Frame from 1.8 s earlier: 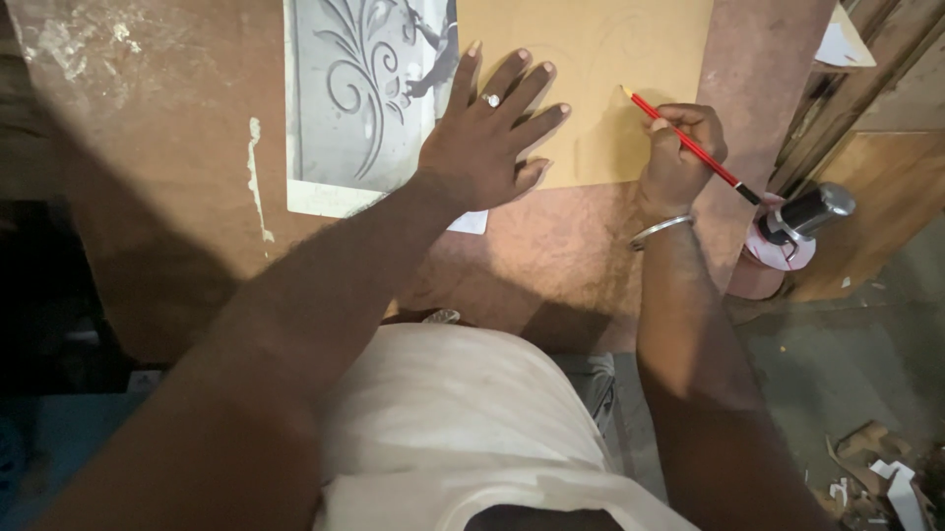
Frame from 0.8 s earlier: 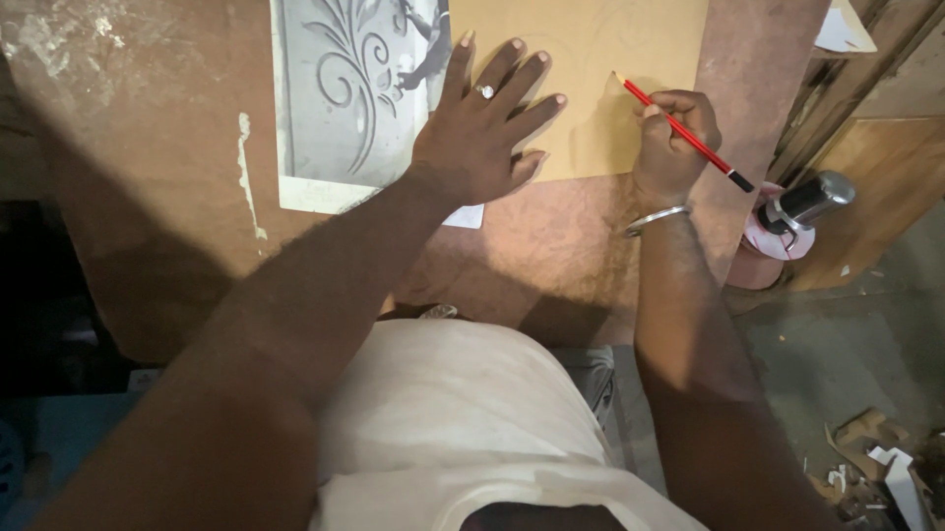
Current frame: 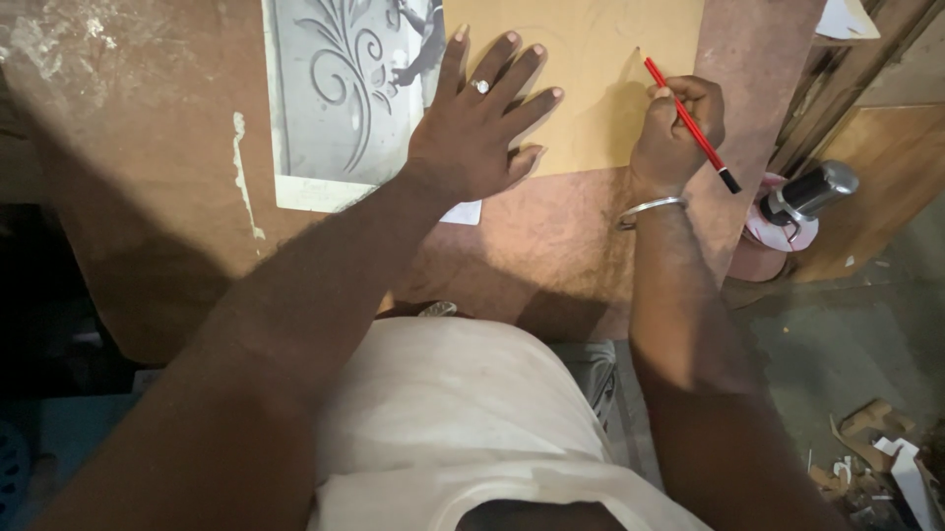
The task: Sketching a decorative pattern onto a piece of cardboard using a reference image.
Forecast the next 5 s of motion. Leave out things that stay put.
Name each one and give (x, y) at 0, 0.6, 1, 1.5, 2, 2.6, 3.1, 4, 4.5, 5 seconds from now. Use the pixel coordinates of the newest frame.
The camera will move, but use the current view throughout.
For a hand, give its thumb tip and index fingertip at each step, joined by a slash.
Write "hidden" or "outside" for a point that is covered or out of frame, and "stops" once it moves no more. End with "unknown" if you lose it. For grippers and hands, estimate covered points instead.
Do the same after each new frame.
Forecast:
red pencil: (688, 119) (685, 119) (685, 119) (686, 127) (689, 135) (696, 141) (693, 143) (687, 138) (690, 140) (694, 141)
right hand: (667, 95)/(670, 86) (666, 89)/(670, 83) (666, 90)/(669, 84) (666, 101)/(670, 92) (664, 103)/(670, 102) (669, 118)/(671, 111) (665, 123)/(666, 114) (657, 119)/(655, 111) (658, 120)/(659, 112) (665, 122)/(666, 110)

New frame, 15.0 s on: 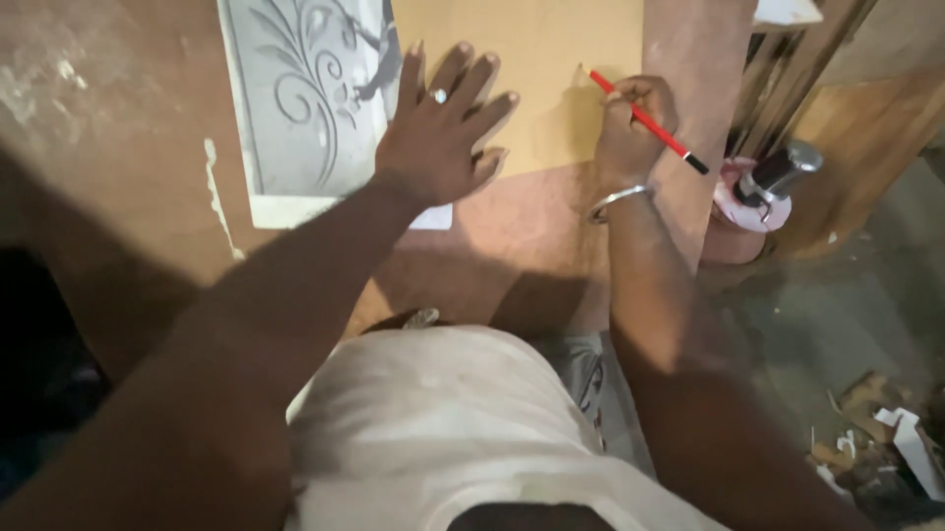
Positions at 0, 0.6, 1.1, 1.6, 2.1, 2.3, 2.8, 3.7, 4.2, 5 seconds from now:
red pencil: (644, 119) (643, 111) (648, 115) (648, 117) (650, 119) (649, 118) (646, 119) (653, 112) (666, 81) (656, 92)
right hand: (619, 98)/(620, 94) (621, 84)/(623, 80) (623, 91)/(626, 83) (625, 95)/(624, 89) (623, 100)/(621, 92) (623, 102)/(621, 94) (615, 102)/(614, 96) (632, 93)/(632, 87) (637, 61)/(639, 52) (610, 78)/(612, 77)

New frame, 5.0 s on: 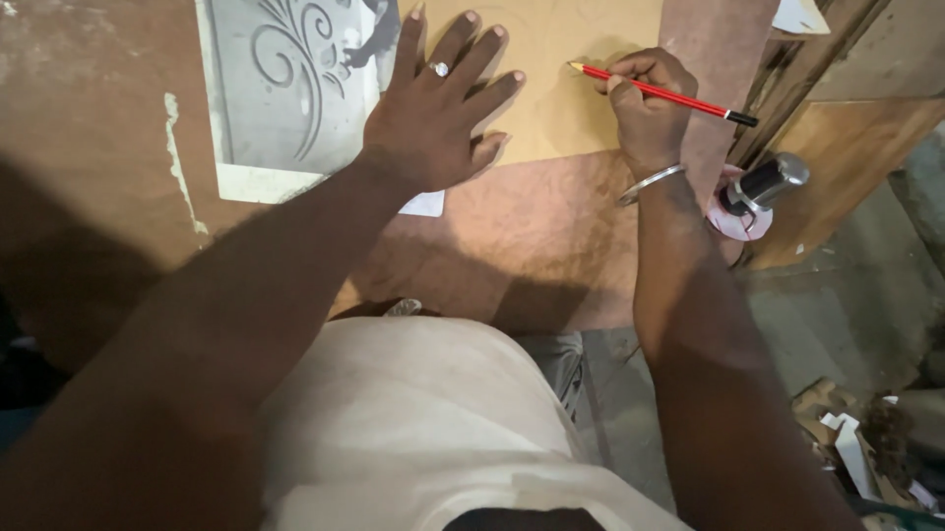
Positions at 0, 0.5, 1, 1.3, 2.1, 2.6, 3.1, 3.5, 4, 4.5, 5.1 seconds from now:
right hand: (617, 76)/(619, 74) (614, 69)/(614, 69) (617, 76)/(616, 74) (618, 75)/(617, 73) (625, 67)/(629, 63) (625, 69)/(625, 66) (622, 75)/(622, 71) (627, 69)/(626, 65) (627, 71)/(628, 66) (631, 70)/(632, 63) (638, 65)/(641, 59)

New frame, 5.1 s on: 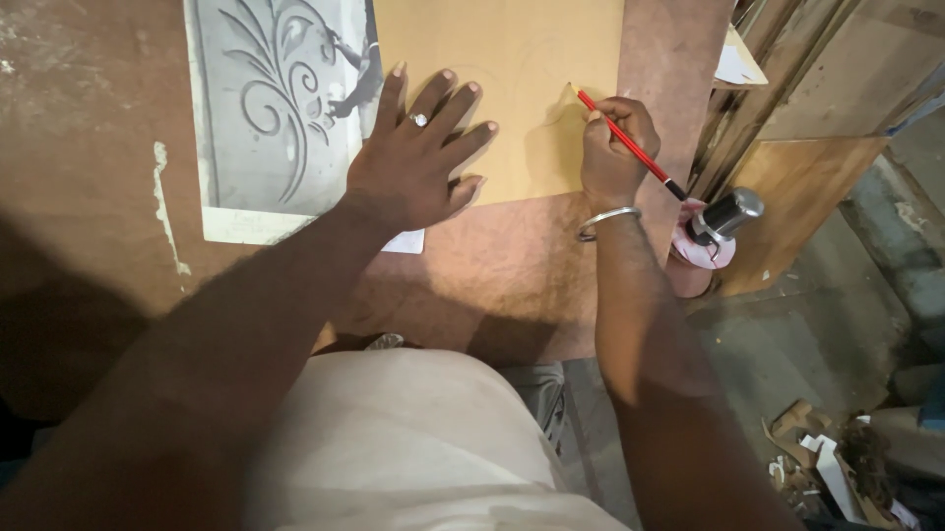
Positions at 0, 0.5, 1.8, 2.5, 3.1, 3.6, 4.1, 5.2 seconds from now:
red pencil: (628, 142) (626, 140) (636, 154) (630, 153) (637, 143) (582, 219) (546, 227) (546, 229)
right hand: (598, 114)/(600, 109) (599, 111)/(601, 106) (604, 137)/(600, 131) (591, 142)/(587, 137) (601, 120)/(601, 113) (558, 190)/(555, 175) (525, 201)/(528, 187) (528, 203)/(527, 189)

